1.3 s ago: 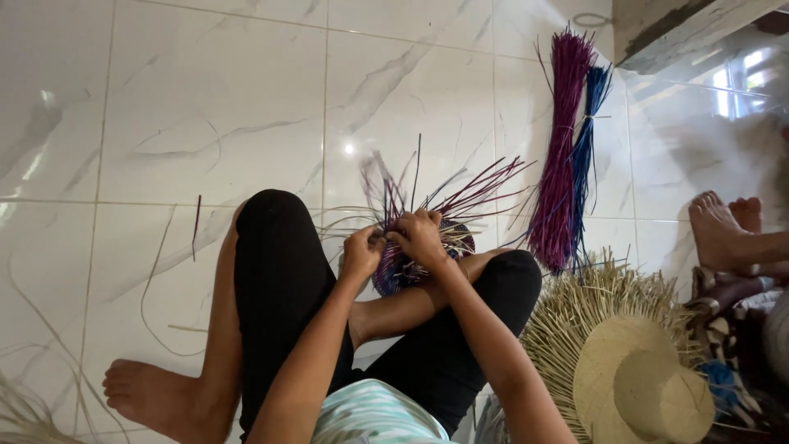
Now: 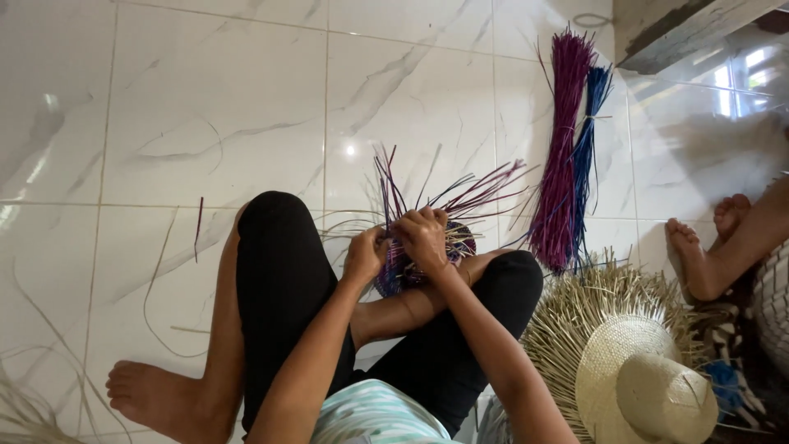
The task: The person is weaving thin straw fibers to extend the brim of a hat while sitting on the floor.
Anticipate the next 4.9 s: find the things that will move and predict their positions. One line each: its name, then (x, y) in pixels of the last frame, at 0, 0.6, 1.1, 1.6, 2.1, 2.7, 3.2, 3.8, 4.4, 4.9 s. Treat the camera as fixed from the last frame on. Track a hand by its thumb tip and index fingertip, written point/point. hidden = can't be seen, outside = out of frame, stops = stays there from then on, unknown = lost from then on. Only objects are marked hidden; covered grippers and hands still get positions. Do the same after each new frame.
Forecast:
left hand: (391, 243)/(389, 240) (387, 244)/(387, 238) (388, 241)/(383, 242) (395, 246)/(388, 238) (387, 240)/(383, 242) (379, 242)/(382, 239) (379, 242)/(380, 238) (378, 242)/(377, 241) (385, 232)/(376, 234) (381, 232)/(375, 233)
right hand: (395, 228)/(395, 229) (392, 235)/(398, 230) (392, 269)/(400, 264) (395, 241)/(393, 235) (365, 261)/(367, 262) (382, 236)/(385, 228) (388, 253)/(393, 239) (386, 229)/(390, 228) (387, 246)/(397, 238) (382, 244)/(390, 240)

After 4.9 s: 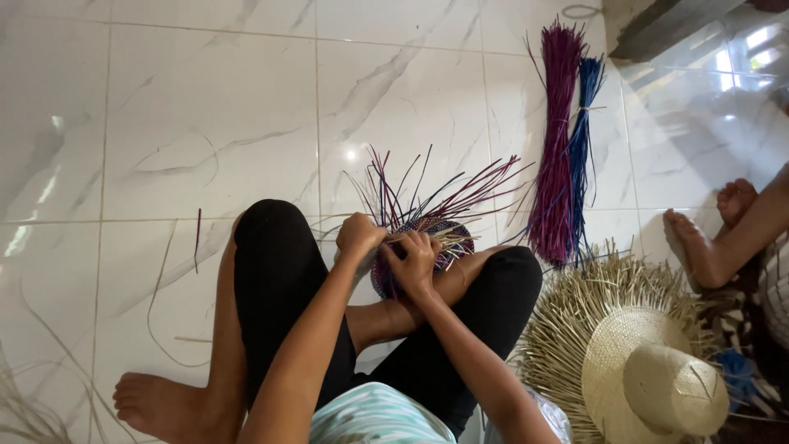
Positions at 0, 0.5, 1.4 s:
right hand: (380, 247)/(387, 242) (395, 236)/(404, 238) (381, 233)/(392, 235)

